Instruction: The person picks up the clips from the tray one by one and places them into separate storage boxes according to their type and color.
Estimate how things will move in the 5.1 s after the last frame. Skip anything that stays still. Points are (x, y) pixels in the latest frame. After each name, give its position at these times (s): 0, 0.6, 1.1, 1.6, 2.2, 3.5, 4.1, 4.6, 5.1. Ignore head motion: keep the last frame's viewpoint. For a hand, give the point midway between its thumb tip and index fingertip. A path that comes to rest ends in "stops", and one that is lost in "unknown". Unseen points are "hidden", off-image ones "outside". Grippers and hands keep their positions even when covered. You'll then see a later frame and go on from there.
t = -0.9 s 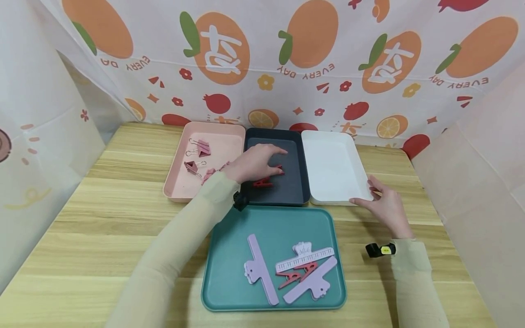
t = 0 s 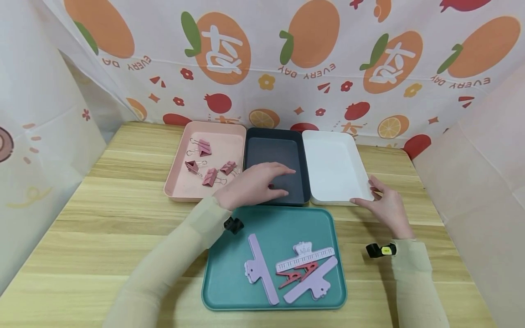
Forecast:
red clothespin: (290, 279) (290, 279) (290, 279) (290, 279) (293, 276) (286, 253) (286, 234) (281, 222) (276, 212)
left hand: (277, 184) (288, 213) (292, 243) (291, 273) (283, 285) (275, 259) (275, 241) (271, 230) (267, 218)

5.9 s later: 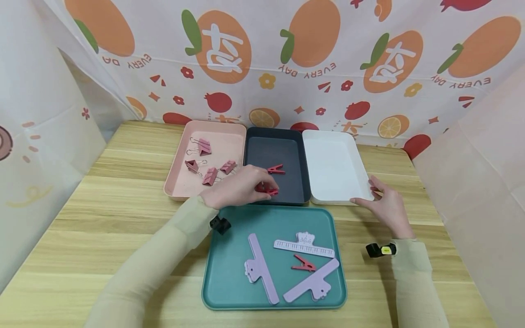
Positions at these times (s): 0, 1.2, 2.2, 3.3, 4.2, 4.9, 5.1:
red clothespin: (271, 191) (275, 151) hidden (270, 155) stops
left hand: (261, 196) (265, 154) (267, 149) (275, 160) (287, 188) (296, 216) (298, 224)

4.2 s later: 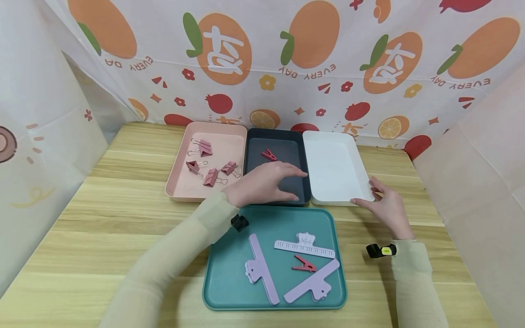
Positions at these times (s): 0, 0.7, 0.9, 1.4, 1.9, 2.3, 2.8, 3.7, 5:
red clothespin: (305, 265) (305, 265) (305, 265) (305, 265) (305, 265) (305, 267) (306, 267) (306, 247) (289, 197)
left hand: (287, 188) (296, 216) (299, 224) (303, 251) (299, 272) (293, 277) (292, 274) (293, 252) (276, 202)

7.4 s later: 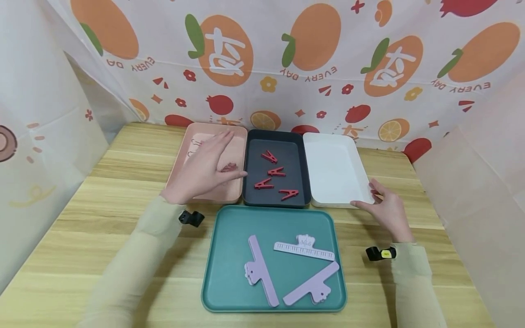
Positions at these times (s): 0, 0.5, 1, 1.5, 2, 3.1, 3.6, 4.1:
left hand: (225, 152) (189, 156) (180, 166) (180, 173) (180, 176) unknown
right hand: (350, 191) (350, 191) (350, 191) (348, 188) (330, 188) (298, 213) (292, 220) (291, 222)

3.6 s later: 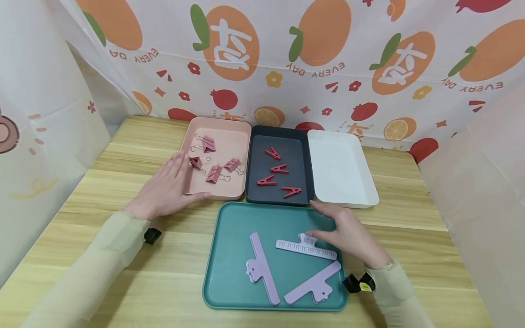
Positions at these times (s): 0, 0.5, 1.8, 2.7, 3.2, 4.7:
lavender clip with ruler markings: (306, 248) (306, 248) (307, 246) (308, 246) (308, 246) (323, 217)
right hand: (296, 218) (294, 221) (290, 240) (291, 243) (294, 242) (314, 212)

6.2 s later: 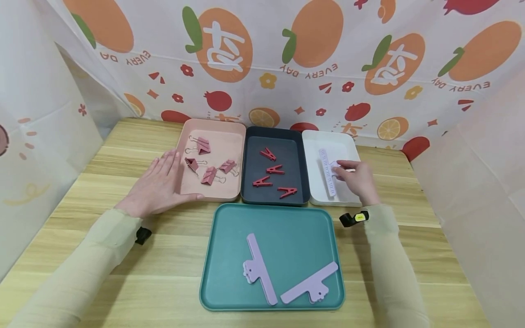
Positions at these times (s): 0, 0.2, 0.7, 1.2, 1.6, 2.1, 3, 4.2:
plain lavender wide clip: (311, 283) (311, 283) (311, 283) (311, 283) (311, 283) (311, 283) (311, 283) (307, 259)
right hand: (322, 165) (320, 167) (323, 164) (317, 167) (316, 175) (307, 198) (286, 279) (289, 267)

